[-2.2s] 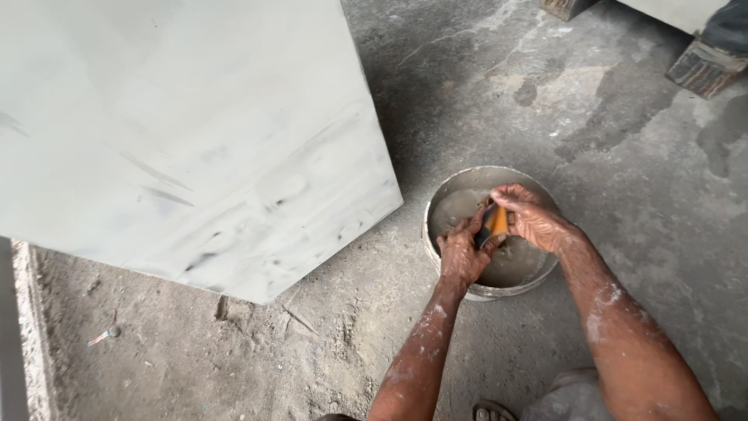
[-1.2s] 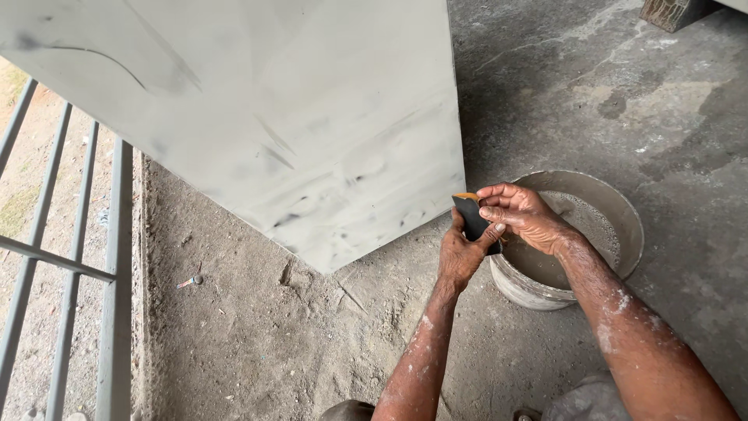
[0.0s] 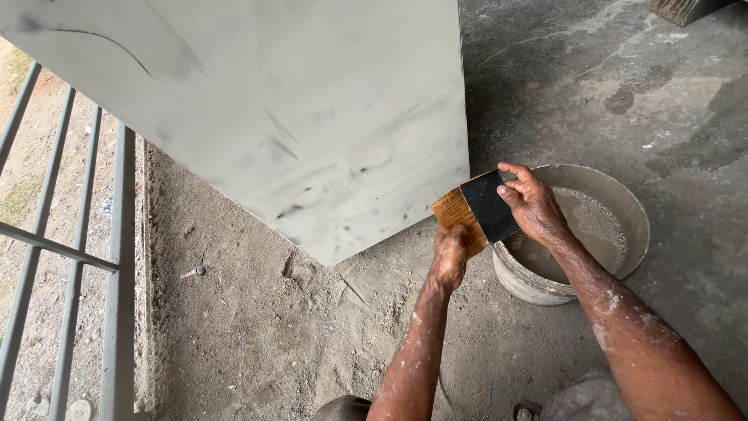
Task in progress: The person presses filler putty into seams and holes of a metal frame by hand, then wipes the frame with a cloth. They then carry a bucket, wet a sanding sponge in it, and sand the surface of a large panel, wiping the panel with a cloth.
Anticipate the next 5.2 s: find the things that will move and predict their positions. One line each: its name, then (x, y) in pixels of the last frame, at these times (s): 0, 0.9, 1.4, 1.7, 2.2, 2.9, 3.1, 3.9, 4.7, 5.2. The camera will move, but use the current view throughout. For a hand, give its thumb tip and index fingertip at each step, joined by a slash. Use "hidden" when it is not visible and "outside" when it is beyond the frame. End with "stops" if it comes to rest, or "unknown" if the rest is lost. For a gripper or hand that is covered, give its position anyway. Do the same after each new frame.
black and orange sandpaper sheets: (476, 212) (470, 218) (464, 219) (474, 210) (460, 206) (458, 206) (466, 211) (503, 205) (586, 203) (566, 220)
left hand: (464, 228)/(471, 221) (451, 214)/(455, 204) (463, 231)/(458, 204) (455, 213)/(460, 220) (461, 209)/(465, 211) (465, 210)/(469, 210) (474, 211)/(473, 205) (488, 224)/(497, 212) (553, 252)/(546, 207) (526, 282)/(523, 277)
right hand: (495, 183)/(498, 159) (495, 192)/(492, 190) (481, 210)/(484, 169) (497, 192)/(511, 197) (475, 209)/(474, 217) (481, 211)/(473, 193) (479, 210)/(475, 183) (509, 193)/(499, 186) (592, 212)/(587, 188) (572, 232)/(553, 209)

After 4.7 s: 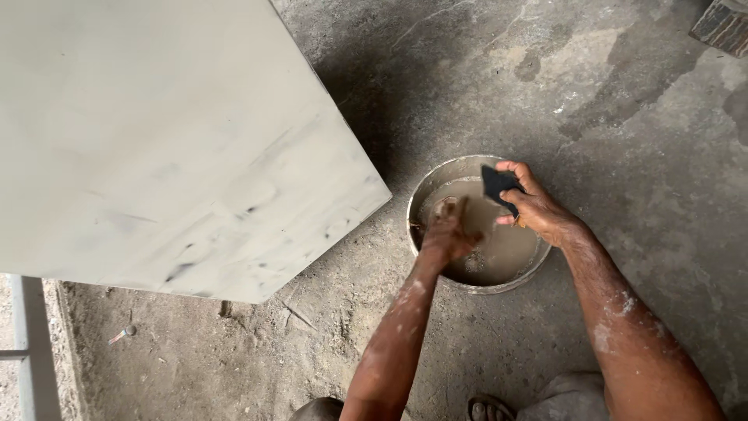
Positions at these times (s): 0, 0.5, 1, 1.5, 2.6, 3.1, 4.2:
black and orange sandpaper sheets: (500, 186) (487, 204) (501, 202) hidden (514, 156) (448, 170) hidden
wet beige cloth rag: hidden hidden (467, 208) (482, 163) (442, 205) (440, 211) (458, 242)
left hand: (480, 239)/(468, 194) (469, 266)/(466, 260) (474, 160)/(473, 153) (458, 128)/(481, 129) (409, 205)/(432, 180) (426, 192)/(443, 175) (452, 214)/(473, 215)
right hand: (506, 195)/(499, 170) (494, 216)/(474, 196) (490, 185)/(489, 178) (487, 158)/(458, 161) (510, 169)/(516, 139) (438, 188)/(459, 152) (458, 212)/(465, 210)

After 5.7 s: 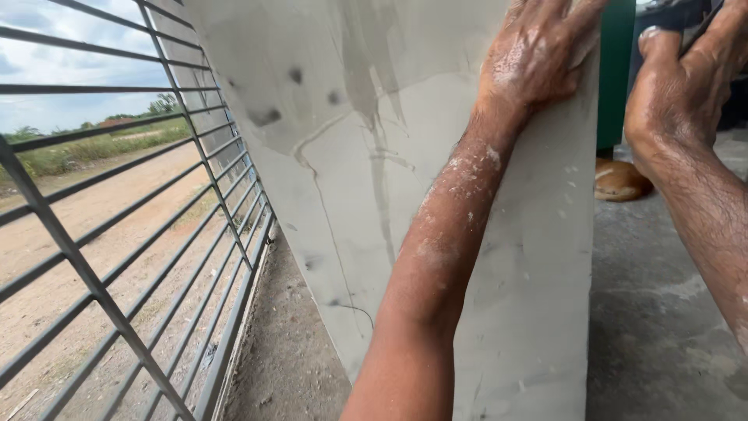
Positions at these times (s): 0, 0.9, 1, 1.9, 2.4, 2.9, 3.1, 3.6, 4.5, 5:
black and orange sandpaper sheets: (676, 20) (616, 415) outside (609, 307) (605, 227) (638, 255) (648, 263) (687, 295) (586, 370) (586, 390)
wet beige cloth rag: (581, 47) hidden hidden hidden hidden hidden (574, 271) (489, 386) (476, 225) (521, 290)
left hand: (573, 56)/outside outside outside unknown
right hand: (654, 59)/(723, 12) outside/(624, 399) outside/(632, 417) (505, 205)/(533, 173) (582, 236)/(625, 203) (618, 190)/(649, 159) (630, 218)/(650, 193) (673, 307)/(714, 271) (586, 341)/(625, 352) (596, 341)/(627, 340)

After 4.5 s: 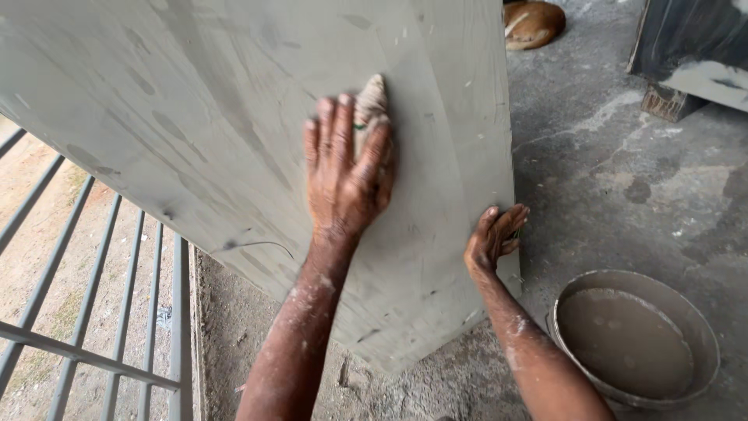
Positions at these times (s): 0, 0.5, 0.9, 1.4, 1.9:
black and orange sandpaper sheets: (505, 226) (506, 243) (508, 256) (509, 280) (501, 298)
wet beige cloth rag: (369, 111) (435, 171) (452, 188) (449, 209) (478, 239)
left hand: (386, 166)/(384, 135) (420, 202)/(433, 184) (441, 212)/(454, 198) (440, 232)/(455, 220) (467, 265)/(480, 249)
right hand: (502, 201)/(537, 198) (510, 200)/(537, 189) (515, 231)/(534, 220) (520, 268)/(537, 265) (533, 281)/(526, 283)

